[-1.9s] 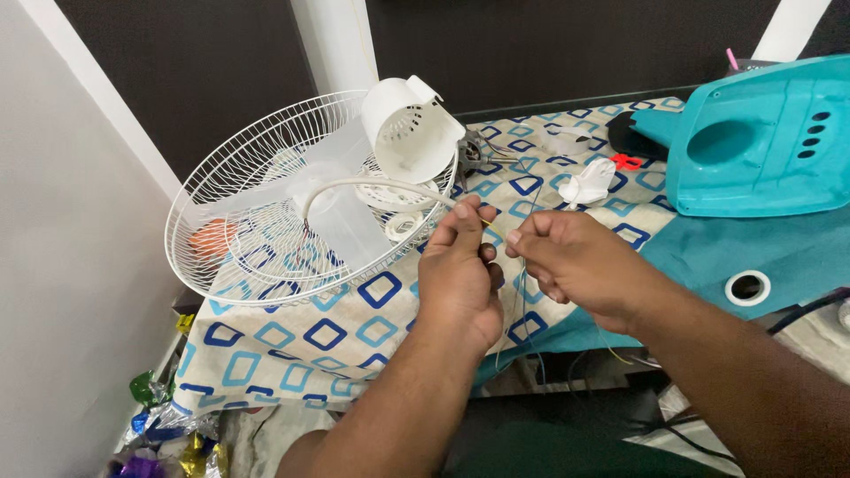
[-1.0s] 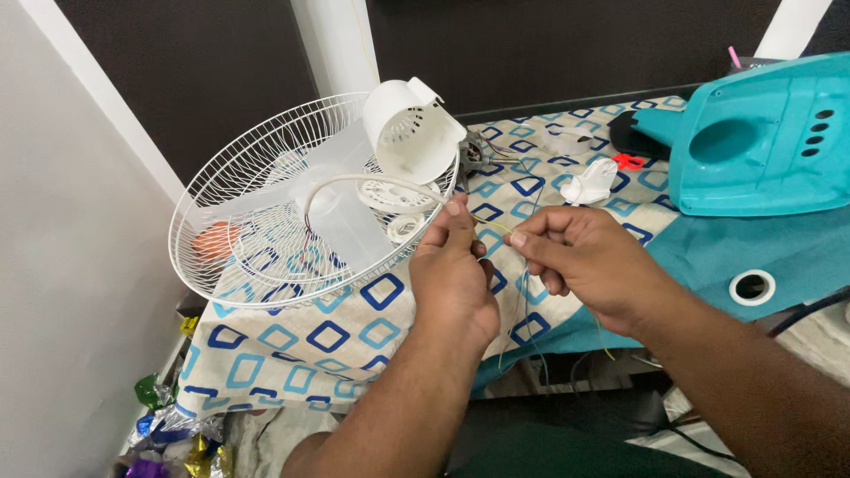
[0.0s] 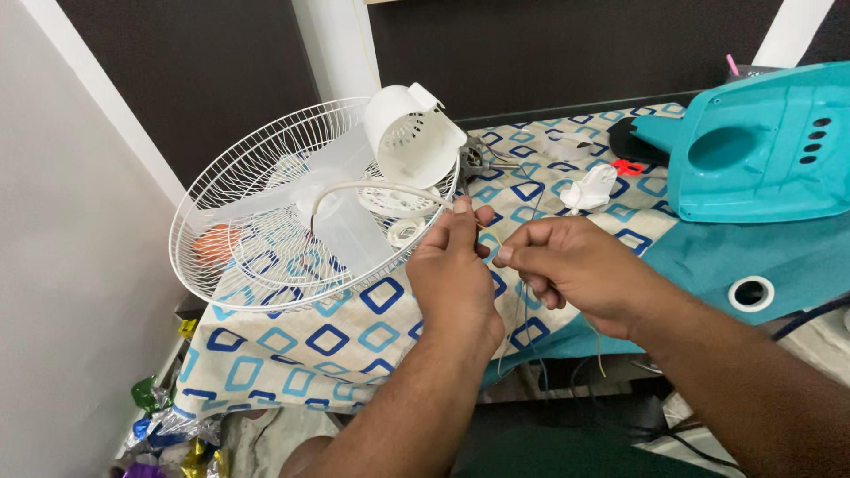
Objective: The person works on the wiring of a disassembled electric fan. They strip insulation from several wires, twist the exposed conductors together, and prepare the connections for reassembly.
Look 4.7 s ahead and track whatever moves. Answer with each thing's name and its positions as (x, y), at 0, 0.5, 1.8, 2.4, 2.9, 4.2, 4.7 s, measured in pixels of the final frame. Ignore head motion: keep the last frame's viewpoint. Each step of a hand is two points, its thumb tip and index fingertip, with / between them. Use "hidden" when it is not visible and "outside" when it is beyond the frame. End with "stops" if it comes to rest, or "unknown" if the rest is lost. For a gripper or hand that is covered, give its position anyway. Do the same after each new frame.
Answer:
white cable sleeve with wires: (380, 185) (376, 182) (382, 191) (382, 192) (380, 187) (384, 196) (386, 204)
right hand: (507, 254)/(501, 269) (502, 245)/(502, 262) (509, 237)/(511, 257) stops

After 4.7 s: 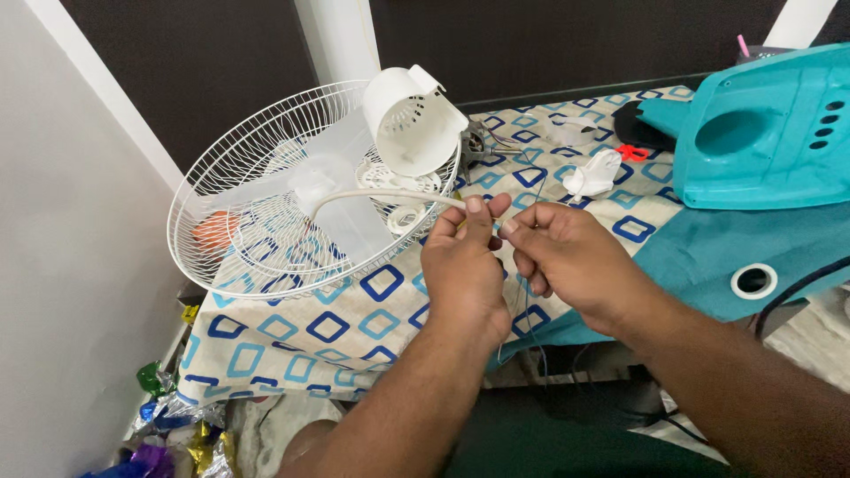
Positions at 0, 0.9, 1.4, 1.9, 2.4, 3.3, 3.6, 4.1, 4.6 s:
thin white wire: (513, 308) (513, 308) (513, 308) (513, 308) (513, 308) (530, 259) (525, 259) (527, 261) (544, 192)
left hand: (479, 199)/(487, 206) (486, 203)/(500, 213) (460, 202)/(476, 207) (460, 204)/(479, 203) (474, 204)/(494, 204) (463, 220)/(488, 231) stops
right hand: (506, 226)/(508, 245) (506, 234)/(509, 249) (504, 247)/(500, 257) (502, 253)/(494, 253) (501, 254)/(501, 279) (560, 204)/(564, 210) (556, 208)/(557, 214) (564, 209)/(563, 213) (541, 203)/(533, 211)

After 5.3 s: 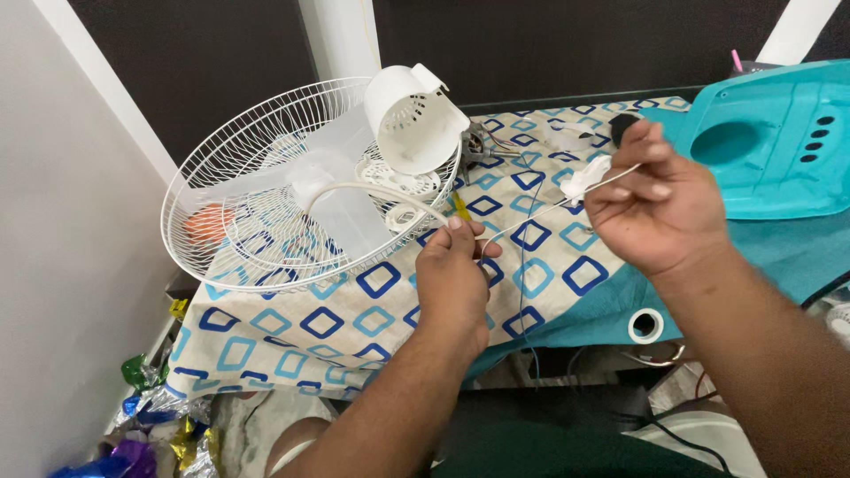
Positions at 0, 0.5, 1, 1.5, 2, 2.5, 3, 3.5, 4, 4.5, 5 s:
thin yellow wire: hidden hidden (477, 231) (483, 248) (481, 239) (488, 249) (495, 247) (488, 254) (487, 255) hidden hidden
thin white wire: (584, 191) (624, 238) (579, 298) (580, 307) (575, 305) (586, 305) (582, 309) (556, 300) (513, 308) (513, 307) (582, 289)
left hand: (456, 219)/(485, 232) (455, 212)/(485, 217) (450, 199)/(488, 189) (452, 202)/(492, 197) (454, 202)/(480, 219) (459, 204)/(497, 207) (461, 207)/(508, 196) (452, 206)/(493, 200) (453, 208)/(492, 202) (459, 207)/(496, 203) (464, 211)/(479, 226)
right hand: (660, 120)/(646, 126) (657, 112)/(646, 129) (509, 232)/(504, 259) (505, 240)/(509, 268) (503, 240)/(504, 274) (506, 230)/(508, 242) (505, 226)/(505, 240) (509, 231)/(502, 243) (513, 242)/(509, 249) (515, 257)/(511, 260) (530, 224)/(528, 231)

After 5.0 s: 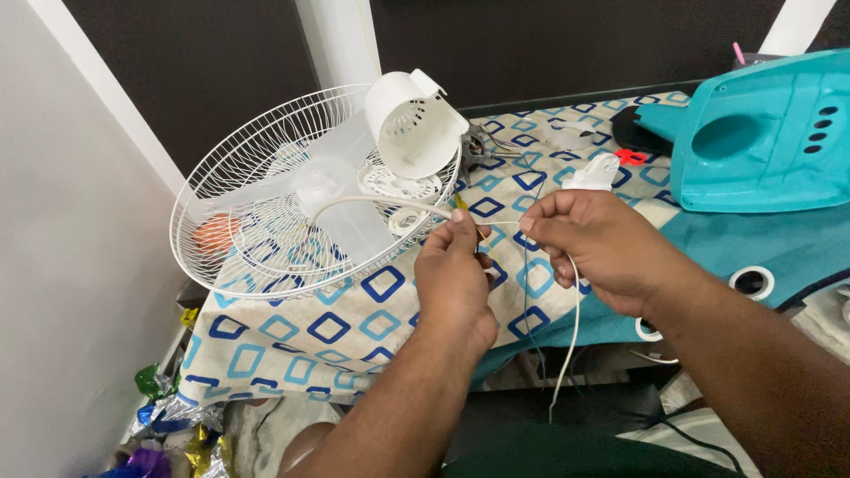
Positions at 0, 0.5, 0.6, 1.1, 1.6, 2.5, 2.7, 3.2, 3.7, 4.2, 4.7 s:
white cable sleeve with wires: (384, 199) (390, 197) (383, 196) (390, 208) (388, 208) (399, 209) (403, 210) (407, 211) (404, 209) (397, 208) (394, 209)
thin white wire: (578, 285) (546, 294) (541, 298) (580, 292) (577, 294) (536, 226) (526, 231) (519, 229) stops
left hand: (462, 211)/(478, 226) (477, 210)/(489, 226) (462, 206)/(475, 221) (474, 208)/(487, 219) (471, 208)/(483, 216) (488, 211)/(495, 219) (496, 214)/(503, 222) (497, 215)/(503, 226) (491, 211)/(499, 222) (476, 206)/(488, 217) (471, 208)/(481, 215)
right hand: (527, 223)/(526, 229) (510, 236)/(508, 234) (517, 244)/(510, 241) (529, 231)/(517, 226) (520, 234)/(516, 233) (532, 220)/(530, 224) (522, 228)/(520, 227) (513, 225)/(513, 235) (513, 227)/(509, 238) (522, 227)/(516, 230) (523, 232)/(518, 232)

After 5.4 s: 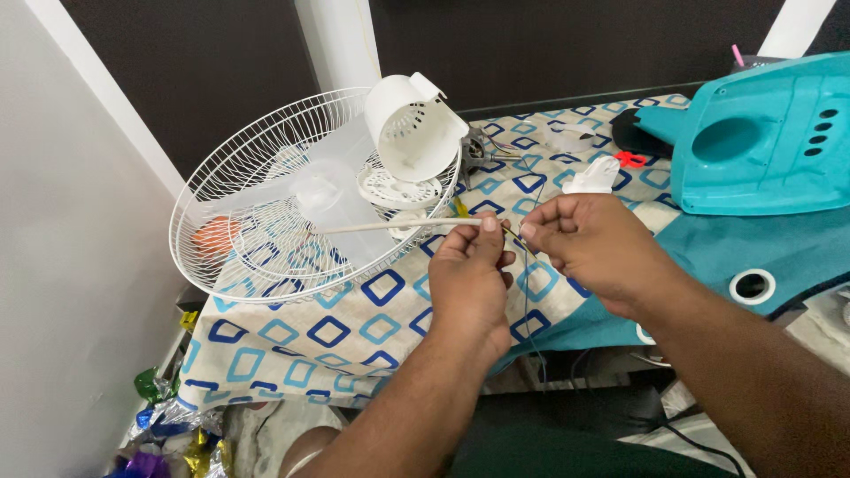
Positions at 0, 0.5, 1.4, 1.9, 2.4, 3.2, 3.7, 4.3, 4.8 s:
thin yellow wire: (517, 240) (504, 236) (507, 236) (510, 235) (515, 235) hidden hidden (508, 237) (498, 246)
thin white wire: (523, 232) (520, 223) (522, 219) (517, 219) (516, 220) (505, 216) (503, 219) (506, 227) (499, 242)
left hand: (492, 218)/(500, 226) (483, 214)/(493, 223) (476, 208)/(486, 217) (479, 208)/(486, 218) (480, 208)/(488, 218) (481, 210)/(489, 219) (485, 212)/(493, 223) (474, 208)/(484, 220) (468, 211)/(480, 220)
right hand: (525, 235)/(522, 233) (530, 225)/(526, 221) (532, 215)/(525, 224) (530, 214)/(524, 209) (523, 221)/(521, 222) (511, 218)/(506, 215) (504, 221)/(500, 215) (515, 217)/(512, 220) (512, 256)/(511, 261)

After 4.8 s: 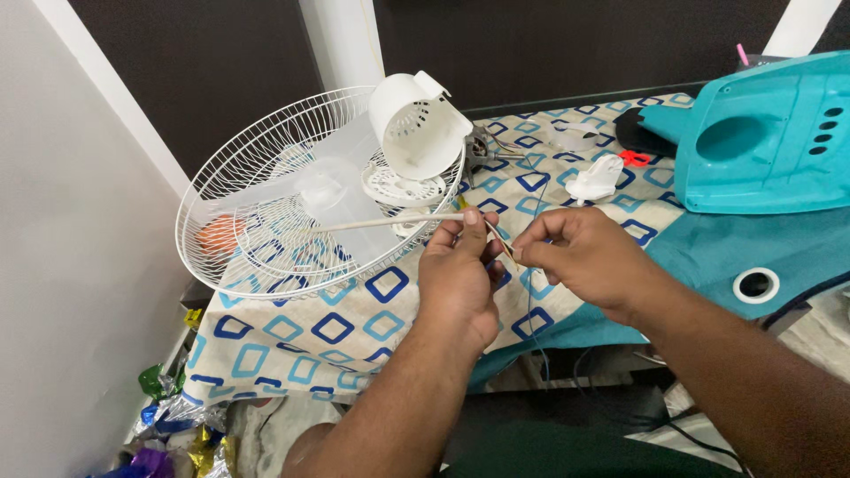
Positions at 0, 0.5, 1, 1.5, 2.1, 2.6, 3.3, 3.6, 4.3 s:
white cable sleeve with wires: (402, 219) (402, 218) (405, 234) (412, 232) (401, 242) (399, 234) stops
thin yellow wire: (502, 244) (494, 267) hidden hidden hidden hidden (500, 270) (507, 255) (509, 252)
thin white wire: (503, 240) (493, 260) hidden hidden hidden hidden (494, 261) (500, 249) (504, 247)
thin blue wire: (530, 291) (530, 291) (530, 291) (527, 295) (534, 259) (568, 267) (575, 305) (576, 304) (585, 303)
left hand: (473, 209)/(484, 218) (472, 221)/(481, 230) (480, 238)/(493, 251) (505, 239)/(518, 250) (478, 235)/(496, 279) (470, 245)/(495, 256) (452, 222)/(491, 219) (459, 217)/(482, 228) (459, 215)/(481, 225)
right hand: (517, 255)/(515, 260) (533, 246)/(532, 244) (533, 284)/(534, 257) (516, 273)/(508, 281) (592, 192)/(564, 201) (624, 157)/(605, 180) (514, 243)/(517, 253) (515, 249)/(519, 258) (524, 247)/(518, 260)

